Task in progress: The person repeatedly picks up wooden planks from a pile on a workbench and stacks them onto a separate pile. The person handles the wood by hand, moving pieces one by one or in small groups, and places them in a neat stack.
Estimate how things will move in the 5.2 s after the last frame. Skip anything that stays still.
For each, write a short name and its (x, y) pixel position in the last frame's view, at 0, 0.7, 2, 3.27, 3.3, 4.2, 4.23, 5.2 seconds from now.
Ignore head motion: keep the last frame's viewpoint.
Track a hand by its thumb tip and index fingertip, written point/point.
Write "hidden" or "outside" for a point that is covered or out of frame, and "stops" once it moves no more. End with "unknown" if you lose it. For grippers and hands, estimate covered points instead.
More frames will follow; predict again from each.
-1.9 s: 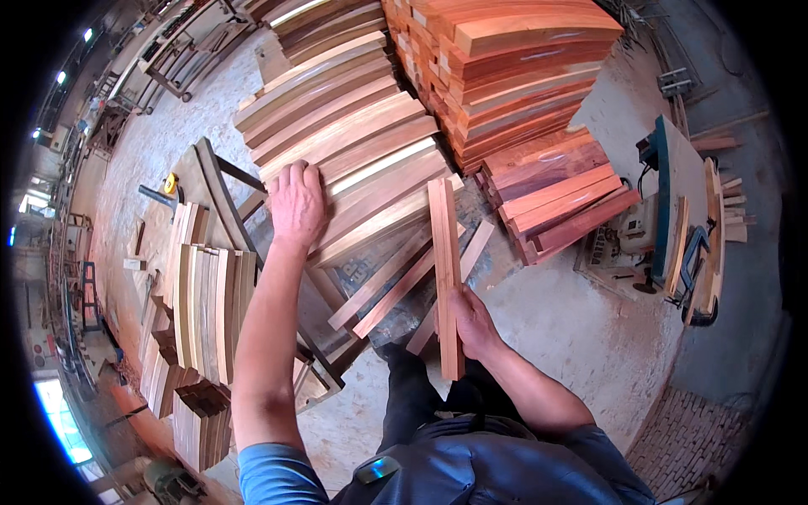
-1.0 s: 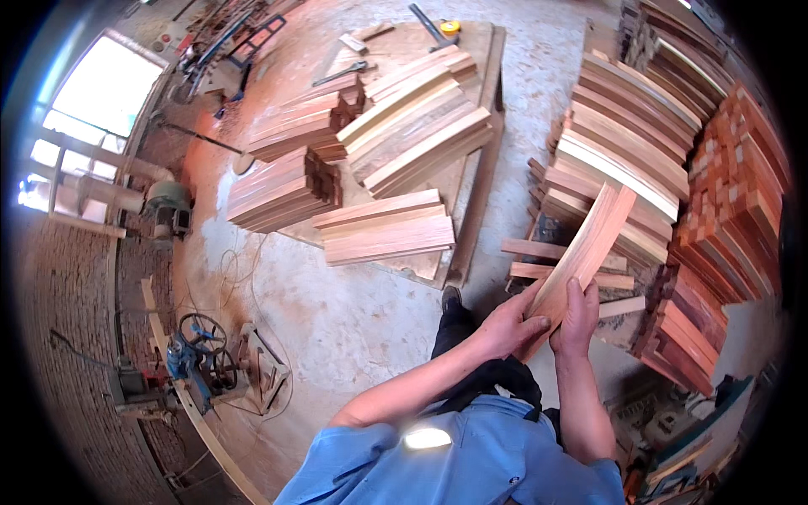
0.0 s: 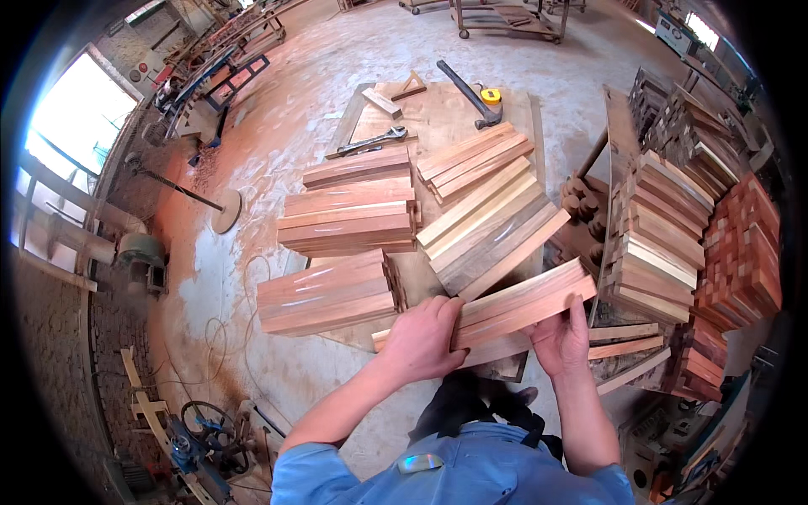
salmon-colored wooden plank: (511, 317) (351, 201) (363, 209) hidden hidden hidden hidden hidden
pale pink wooden plank: (504, 300) (348, 187) (365, 197) hidden hidden hidden hidden hidden
pinkish-brown wooden plank: (650, 290) (650, 290) (650, 290) (650, 290) (650, 290) (652, 311) (652, 312) (649, 333)
left hand: (467, 349)/(461, 304) (321, 223)/(321, 189) (316, 212)/(325, 191) (626, 302)/(639, 290) (621, 312)/(633, 302) (625, 326)/(634, 314) (627, 336)/(638, 321) (638, 285)/(629, 287)
right hand: (572, 296)/(546, 278) (559, 309)/(544, 303) (546, 339)/(535, 343) (621, 383)/(612, 383) (621, 383)/(612, 382) (651, 323)/(643, 317) (650, 321)/(643, 316) (659, 337)/(652, 333)

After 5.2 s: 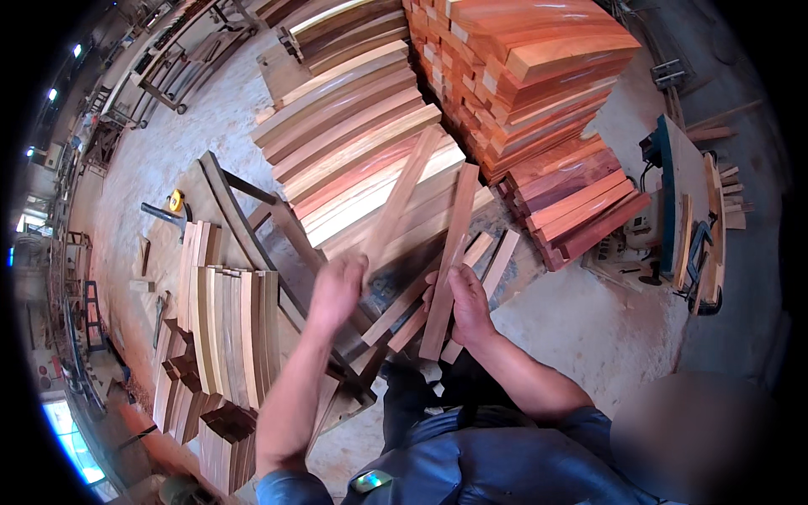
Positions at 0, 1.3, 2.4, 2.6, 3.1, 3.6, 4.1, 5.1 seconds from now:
pinkish-brown wooden plank: (449, 261) (269, 378) (209, 441) (211, 440) (212, 436) hidden hidden hidden
light brown wooden plank: (399, 202) (246, 396) (204, 431) (207, 430) (207, 429) hidden hidden hidden
yellowish wooden plank: (360, 154) (360, 154) (360, 154) (360, 154) (360, 154) (360, 154) (370, 143) (426, 244)
left hand: (363, 257)/(362, 263) (315, 442)/(267, 410) (219, 457)/(199, 438) (217, 457)/(198, 438) (216, 460)/(194, 433) (228, 375)/(208, 346) (321, 191)/(310, 167) (376, 287)/(359, 254)
right hand: (456, 267)/(443, 269) (292, 388)/(282, 386) (350, 395)/(353, 386) (351, 395)/(354, 387) (363, 393)/(367, 382) (392, 356)/(388, 350) (484, 312)/(476, 309) (428, 242)/(421, 235)

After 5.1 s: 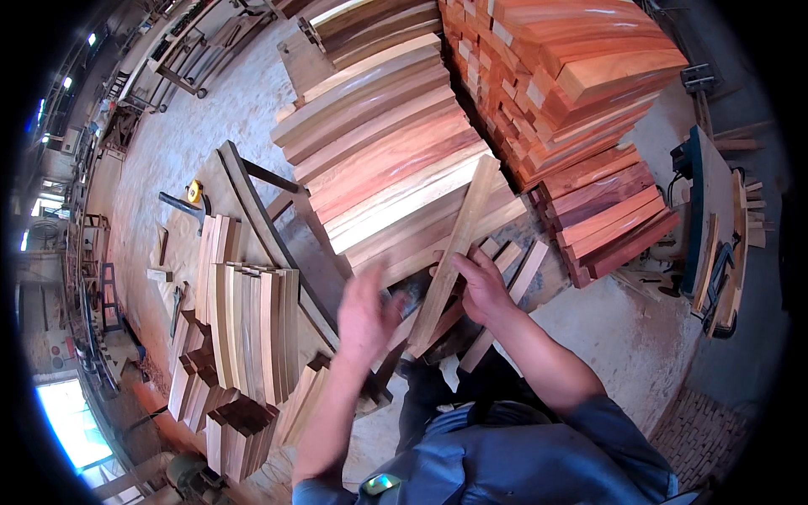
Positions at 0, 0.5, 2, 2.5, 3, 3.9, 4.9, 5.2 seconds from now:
yellowish wooden plank: (452, 256) (472, 269) (481, 293) (464, 317) (480, 312) (492, 297) (496, 307) (500, 303)
pair of cream-white planks: (408, 197) (416, 192) (224, 327) (232, 314) (229, 331) stops
tan wooden plank: (427, 252) (427, 252) (427, 252) (427, 252) (427, 252) (462, 247) (478, 302) (482, 299)
left hand: (398, 299)/(382, 266) (371, 241)/(346, 213) (242, 351)/(220, 344) (248, 344)/(216, 327) (274, 327)/(243, 304) (413, 305)/(408, 286) (360, 252)/(359, 258) (341, 266)/(333, 262)
right hand: (454, 254)/(446, 245) (470, 279)/(464, 267) (476, 300)/(469, 287) (458, 328)/(452, 314) (479, 320)/(473, 311) (492, 302)/(486, 292) (484, 311)/(484, 292) (486, 310)/(486, 290)

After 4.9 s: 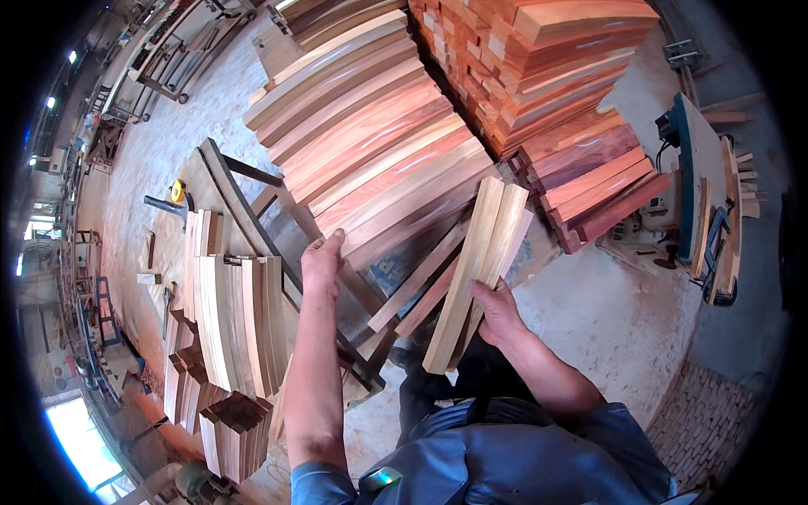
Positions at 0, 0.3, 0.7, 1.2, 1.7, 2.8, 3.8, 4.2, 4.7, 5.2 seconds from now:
yellowish wooden plank: (484, 278) (488, 274) (457, 256) (468, 264) (464, 263) (398, 317) (487, 285) (482, 277) (484, 273) (484, 270)
tan wooden plank: (463, 273) (465, 270) (436, 251) (447, 257) (443, 260) (241, 311) (243, 332) stops
tan wooden plank: (404, 194) (388, 196) (386, 236) (417, 241) (421, 252) (223, 313) (228, 329) stops
left hand: (339, 232)/(339, 238) (318, 243)/(311, 240) (348, 314)/(326, 300) (404, 320)/(396, 299) (424, 340)/(400, 304) (253, 375)/(229, 361) (365, 255)/(354, 228) (376, 246)/(367, 223) (378, 245)/(363, 221) (324, 216)/(319, 217)
right hand: (470, 283)/(470, 264) (473, 281)/(472, 262) (446, 262)/(446, 244) (447, 266)/(447, 249) (445, 268)/(438, 251) (383, 327)/(387, 311) (484, 279)/(475, 277) (482, 270)/(474, 270) (485, 267)/(475, 267) (489, 263)/(479, 263)

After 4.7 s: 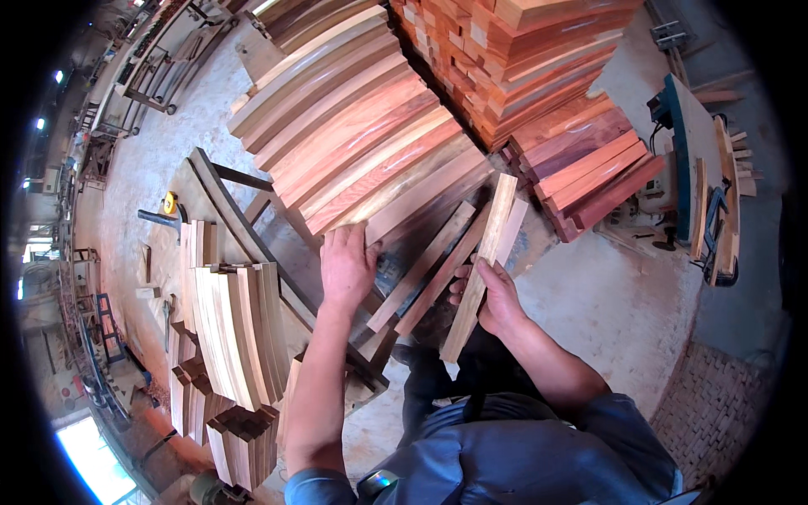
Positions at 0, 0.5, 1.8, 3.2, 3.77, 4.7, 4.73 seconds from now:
yellowish wooden plank: (481, 268) (481, 264) (493, 260) (496, 251) (476, 265) (414, 325) (409, 325)
wide red-orange plank: (357, 143) (357, 143) (364, 155) (385, 147) (281, 237) (168, 397) (173, 401)
left hand: (373, 245)/(356, 221) (316, 218)/(312, 220) (326, 209)/(292, 194) (353, 188)/(338, 178) (282, 312)/(257, 301) (185, 428)/(164, 416) (189, 431)/(167, 419)
right hand: (482, 261)/(472, 261) (486, 257)/(476, 257) (497, 250)/(484, 252) (496, 241)/(489, 244) (475, 261)/(469, 259) (408, 319)/(410, 311) (403, 319)/(405, 311)

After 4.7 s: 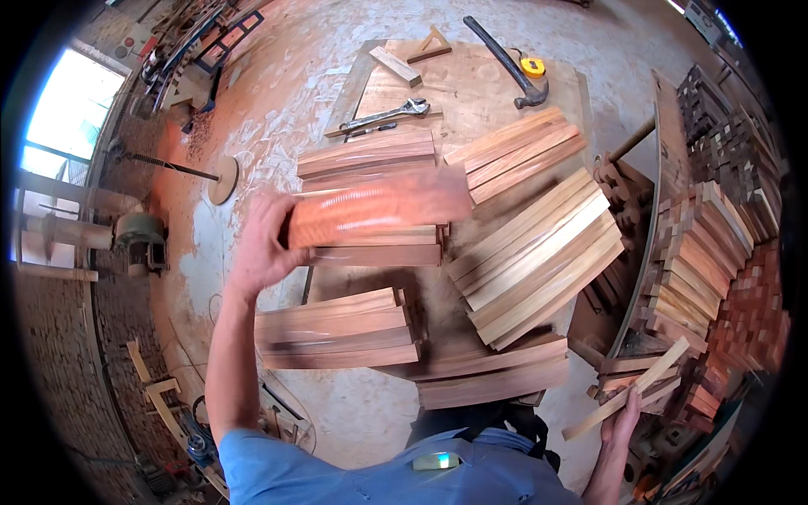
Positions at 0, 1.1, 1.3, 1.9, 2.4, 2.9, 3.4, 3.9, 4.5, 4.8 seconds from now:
yellowish wooden plank: (630, 391) (617, 416) (611, 415) (614, 390) (607, 397) (605, 397) (605, 389) (605, 385) (636, 382) (642, 419)
wide red-orange plank: (376, 208) (455, 73) (420, 125) (369, 247) (366, 244) (364, 244) (372, 243) (362, 233) hidden hidden
left hand: (313, 251)/(300, 201) (393, 140)/(374, 101) (355, 191)/(343, 148) (305, 271)/(305, 234) (300, 268)/(300, 230) (301, 265)/(300, 226) (330, 268)/(339, 197) (329, 262)/(339, 198) (483, 338)/(528, 284) (599, 393)/(618, 372)
right hand: (636, 387)/(633, 381) (616, 414)/(614, 407) (615, 412)/(612, 406) (621, 385)/(617, 379) (613, 394)/(610, 387) (610, 393)/(605, 389) (610, 388)/(604, 384) (605, 386)/(599, 383) (646, 380)/(638, 375) (652, 415)/(644, 411)

